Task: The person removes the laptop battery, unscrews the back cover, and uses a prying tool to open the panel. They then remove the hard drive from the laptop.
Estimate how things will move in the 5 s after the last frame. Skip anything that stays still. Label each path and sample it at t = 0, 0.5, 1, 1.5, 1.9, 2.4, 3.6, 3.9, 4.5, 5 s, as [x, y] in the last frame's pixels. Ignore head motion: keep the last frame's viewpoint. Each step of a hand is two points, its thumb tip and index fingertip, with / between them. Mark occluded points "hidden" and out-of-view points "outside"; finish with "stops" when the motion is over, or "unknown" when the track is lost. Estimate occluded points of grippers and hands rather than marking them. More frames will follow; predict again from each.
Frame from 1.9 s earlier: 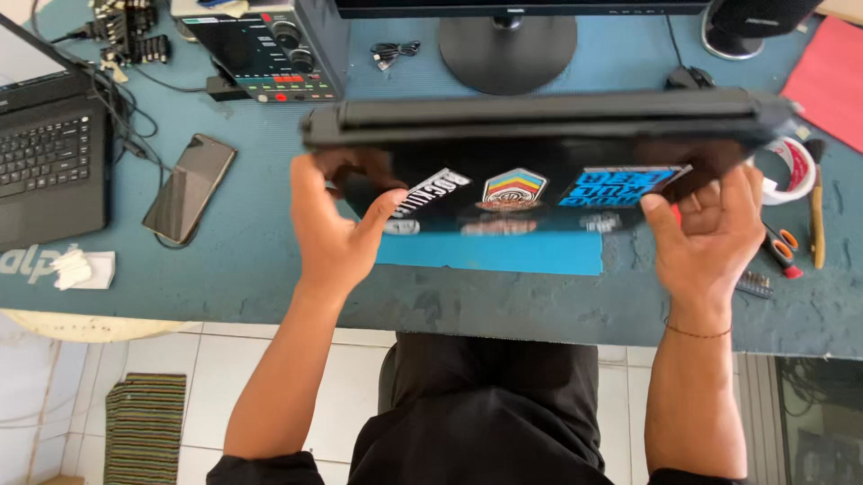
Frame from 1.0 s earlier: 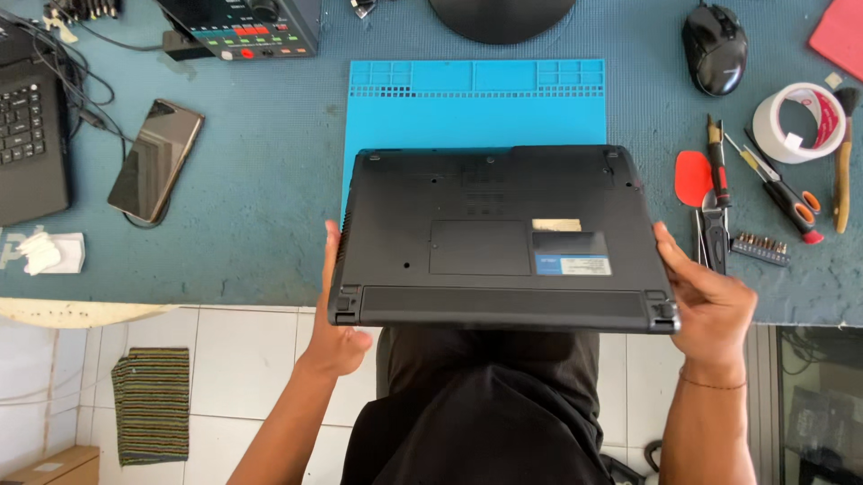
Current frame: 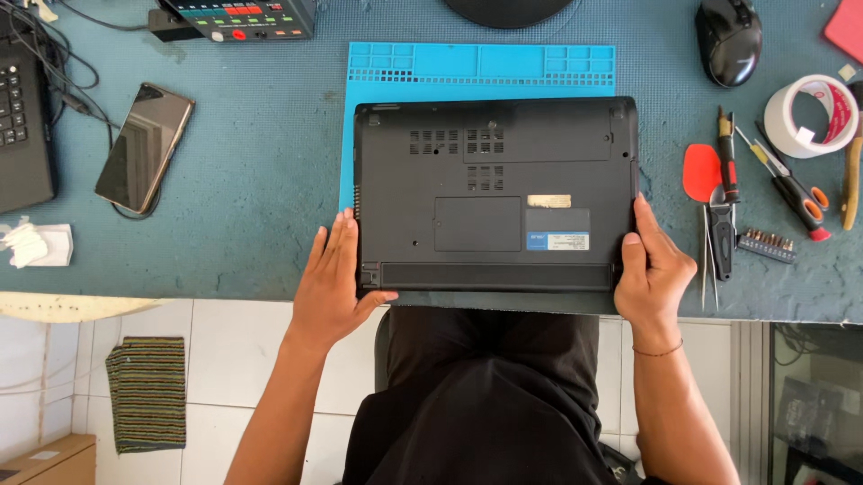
left hand: [400, 298]/[354, 219] [399, 294]/[353, 222] [337, 295]/[352, 224] [314, 274]/[342, 218] [323, 256]/[339, 215] [348, 244]/[350, 214] [358, 263]/[348, 236] [361, 261]/[353, 238] [360, 263]/[352, 234] [367, 267]/[356, 236]
right hand: [634, 236]/[638, 204] [642, 243]/[644, 211] [686, 244]/[673, 214] [676, 239]/[652, 218] [667, 232]/[655, 218] [667, 242]/[657, 232] [648, 232]/[643, 227] stops

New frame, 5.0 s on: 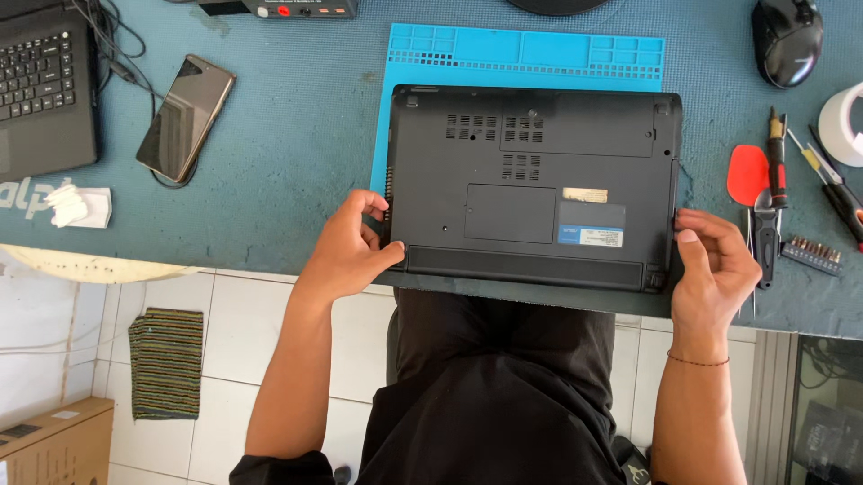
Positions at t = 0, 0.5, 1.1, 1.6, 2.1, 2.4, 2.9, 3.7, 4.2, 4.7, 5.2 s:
long black laptop battery: [525, 268] [525, 268] [525, 268] [525, 268] [525, 268] [526, 267] [526, 265] [526, 286] [564, 269] [564, 236] [398, 131]
left hand: [398, 246]/[388, 215] [598, 281]/[613, 263] [575, 272]/[595, 261] [580, 272]/[595, 261] [469, 264]/[479, 255] [453, 270]/[456, 249] [461, 275]/[465, 249] [463, 286]/[469, 265] [475, 295]/[479, 278] [490, 266]/[500, 243] [360, 216]/[357, 193]
right hand: [686, 230]/[684, 224] [664, 264]/[675, 259] [659, 269]/[684, 263] [662, 268]/[695, 258] [656, 263]/[651, 240] [587, 285]/[599, 260] [590, 279]/[596, 261] [589, 297]/[594, 279] [627, 261]/[649, 225] [643, 180]/[652, 151] [598, 179]/[606, 161]

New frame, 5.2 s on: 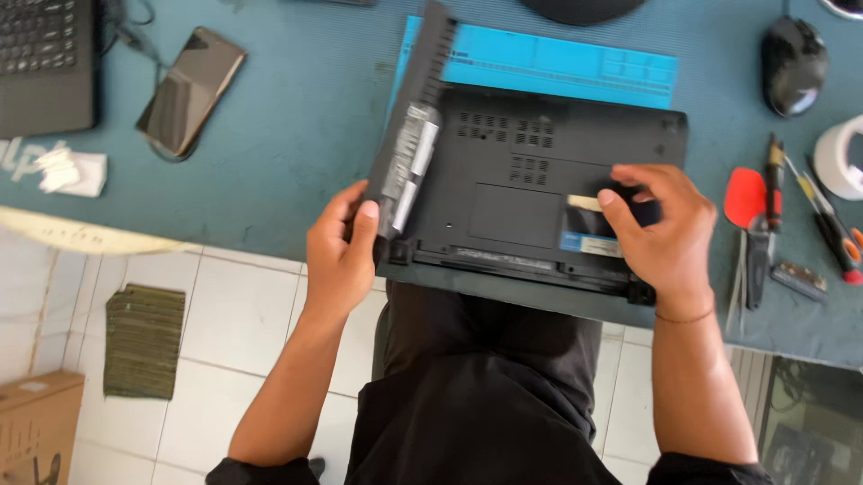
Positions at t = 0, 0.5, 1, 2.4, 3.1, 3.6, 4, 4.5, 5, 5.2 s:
long black laptop battery: [414, 124] [337, 130] [332, 126] [330, 131] [334, 141] stops
left hand: [368, 205]/[366, 183] [319, 206]/[314, 181] [324, 193]/[312, 165] [331, 195]/[305, 164] [404, 200]/[384, 153] [415, 184]/[416, 149] [414, 181]/[416, 149] [416, 181]/[415, 150] [422, 185]/[408, 144] [417, 188]/[418, 146]
right hand: [607, 189]/[616, 172] [457, 225]/[455, 188] [348, 181]/[332, 151] [663, 227]/[682, 186] [657, 232]/[674, 192] [657, 227]/[674, 192] [662, 218]/[676, 188] [654, 219]/[674, 187] [666, 226]/[691, 192] [677, 233]/[696, 196]

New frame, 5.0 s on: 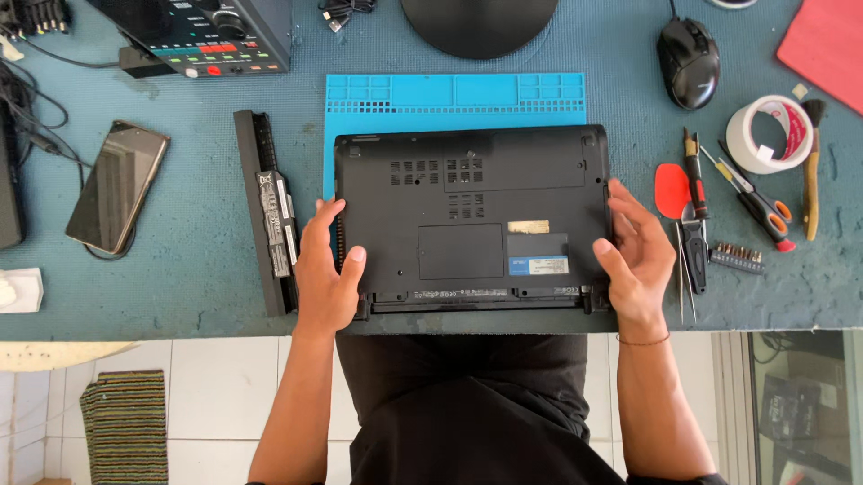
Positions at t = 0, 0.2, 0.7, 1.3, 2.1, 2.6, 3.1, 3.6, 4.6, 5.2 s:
black and red screwdriver with brass collar: [694, 174] [694, 174] [694, 174] [694, 174] [701, 190] [699, 194] [680, 207] [688, 257] [695, 270] [573, 230]
left hand: [359, 247]/[339, 206] [351, 255]/[348, 208] [402, 254]/[364, 205] [672, 209]/[676, 206] [696, 153]/[686, 164] [688, 165]/[689, 169] [680, 167]/[675, 173] [664, 232]/[653, 226] [367, 295]/[368, 270] [371, 314]/[373, 268]
right hand: [598, 240]/[614, 203] [609, 246]/[619, 207] [602, 239]/[625, 206] [686, 209]/[719, 193] [715, 209]/[719, 202] [728, 215]/[725, 208] [689, 208]/[683, 220] [689, 261]/[678, 273] [708, 267]/[688, 257] [570, 231]/[580, 222]

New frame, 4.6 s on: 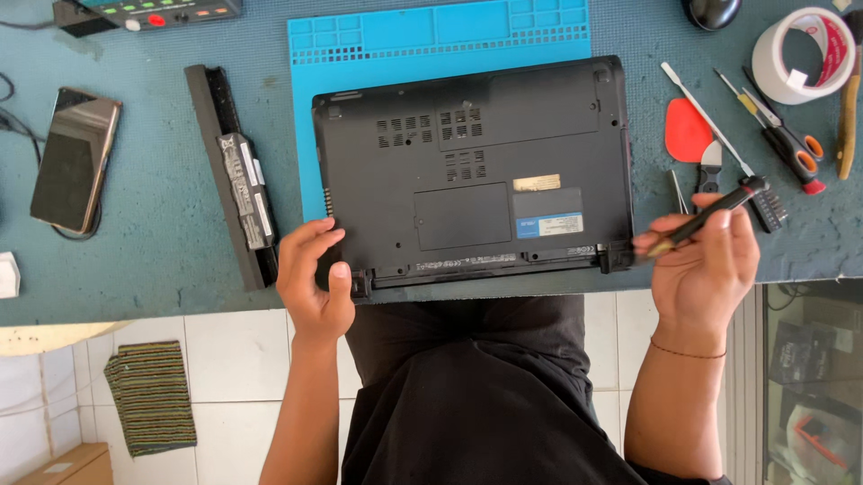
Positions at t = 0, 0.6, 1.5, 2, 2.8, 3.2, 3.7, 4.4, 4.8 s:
black and red screwdriver with brass collar: [704, 218] [560, 180] [423, 195] [414, 195] [410, 217] [423, 212] hidden hidden hidden
left hand: [338, 262]/[341, 235] [340, 282]/[345, 233] [379, 269]/[361, 233] [379, 266]/[362, 234] [381, 265]/[364, 235] [426, 270]/[408, 246] [429, 261]/[416, 242] stops
right hand: [719, 214]/[696, 203] [558, 180]/[570, 168] [416, 204]/[424, 176] [410, 208]/[409, 188] [388, 221]/[397, 218] [432, 204]/[477, 209] [433, 213]/[450, 225] [414, 222]/[406, 206] [423, 223]/[414, 217]

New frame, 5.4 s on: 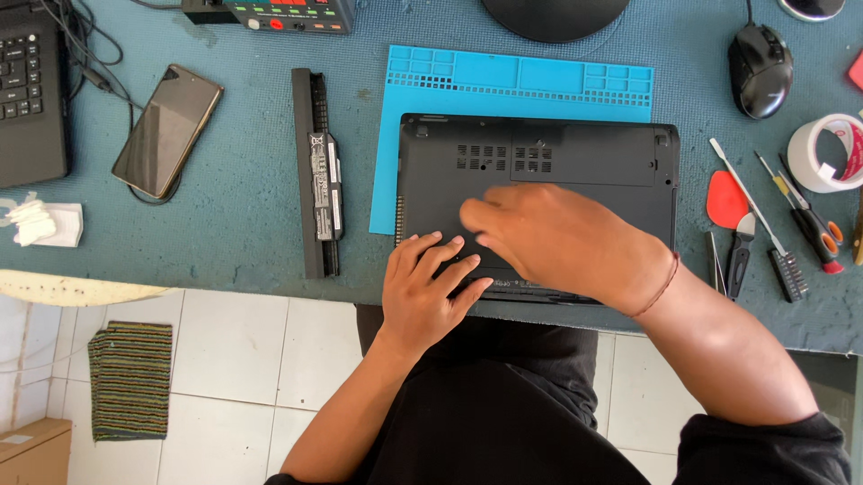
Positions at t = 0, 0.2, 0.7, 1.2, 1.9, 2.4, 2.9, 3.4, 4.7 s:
black and red screwdriver with brass collar: hidden hidden [485, 238] [530, 233] [586, 225] [587, 254] [580, 259] [576, 260] [593, 222]
tiny black screw: hidden hidden hidden hidden [518, 242] [526, 267] [510, 268] [514, 270] hidden
left hand: [487, 276]/[475, 260] [488, 277]/[476, 261] [488, 276]/[474, 260] [488, 276]/[474, 260] [490, 277]/[472, 255] [508, 283]/[504, 267] [508, 279]/[506, 268] [512, 273]/[511, 271] [529, 93]/[519, 98]
right hand: [489, 238]/[484, 228] [489, 235]/[493, 215] [506, 244]/[489, 234] [491, 229]/[500, 210] [595, 224]/[609, 195] [599, 252]/[614, 227] [580, 272]/[618, 250] [591, 245]/[602, 231] [605, 215]/[618, 207]

